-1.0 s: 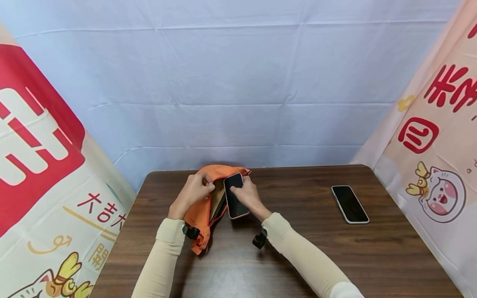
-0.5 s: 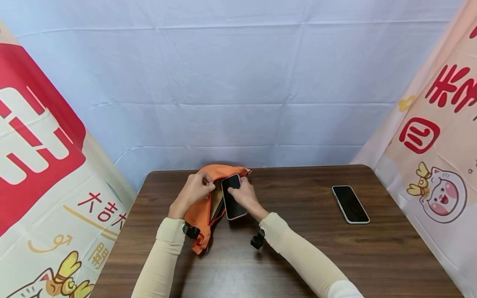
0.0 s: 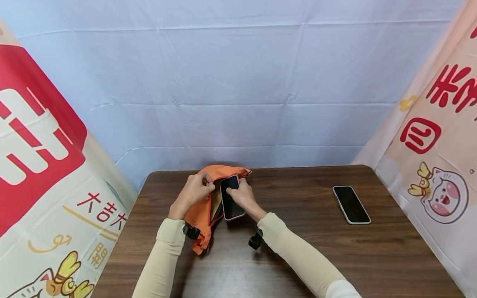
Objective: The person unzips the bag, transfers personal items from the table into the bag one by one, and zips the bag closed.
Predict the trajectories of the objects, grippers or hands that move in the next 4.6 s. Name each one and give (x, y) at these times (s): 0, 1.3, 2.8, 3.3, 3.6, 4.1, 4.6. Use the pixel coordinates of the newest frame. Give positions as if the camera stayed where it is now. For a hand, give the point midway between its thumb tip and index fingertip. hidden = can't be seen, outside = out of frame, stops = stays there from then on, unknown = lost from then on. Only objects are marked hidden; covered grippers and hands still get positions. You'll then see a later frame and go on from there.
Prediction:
smartphone in pink case: (232, 198) (226, 197) (221, 194) (220, 194) (219, 193) stops
right hand: (237, 185) (235, 186) (231, 186) (229, 186) stops

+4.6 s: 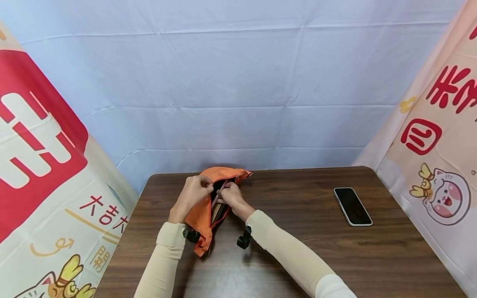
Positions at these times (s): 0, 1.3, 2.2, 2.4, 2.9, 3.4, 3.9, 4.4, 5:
right hand: (227, 187) (221, 190) (221, 191) (222, 192) (226, 192) (231, 190) (236, 189) (243, 187) (250, 186)

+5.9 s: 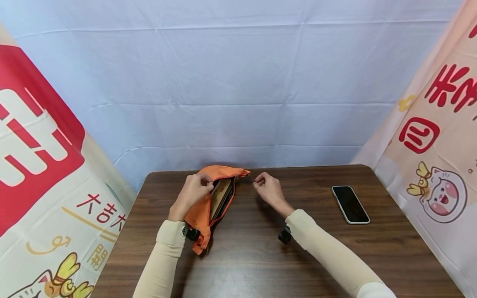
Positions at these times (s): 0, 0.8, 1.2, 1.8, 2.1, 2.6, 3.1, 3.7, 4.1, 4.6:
right hand: (260, 183) (269, 182) (272, 182) (277, 180) (280, 180) (284, 179) (288, 178) (294, 178) (298, 177) (303, 177)

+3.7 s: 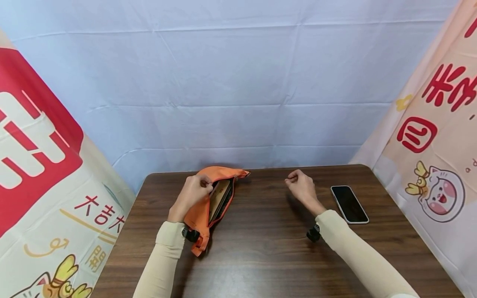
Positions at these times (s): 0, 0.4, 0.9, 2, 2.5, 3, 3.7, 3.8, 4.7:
right hand: (293, 178) (297, 178) (301, 177) (312, 178) (315, 178) (320, 178) (324, 178) (325, 178) (332, 181)

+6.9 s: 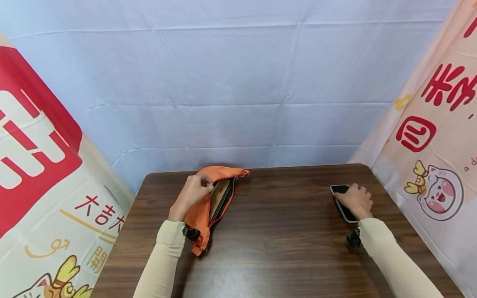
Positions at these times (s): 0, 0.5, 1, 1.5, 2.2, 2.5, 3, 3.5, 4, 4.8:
smartphone in pale green case: (349, 204) (349, 204) (349, 204) (349, 203) (347, 202) (346, 202) (345, 200) (344, 200) stops

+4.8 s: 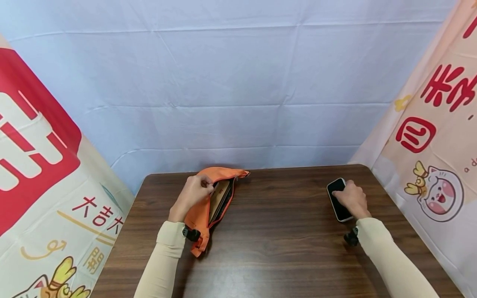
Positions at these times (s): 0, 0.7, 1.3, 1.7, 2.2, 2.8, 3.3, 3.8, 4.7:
smartphone in pale green case: (341, 199) (338, 196) (335, 195) (332, 194) (329, 194) (325, 192) (322, 192) (319, 191) (315, 189)
right hand: (346, 188) (344, 184) (341, 183) (339, 183) (335, 181) (331, 180) (328, 179) (326, 178) (321, 177)

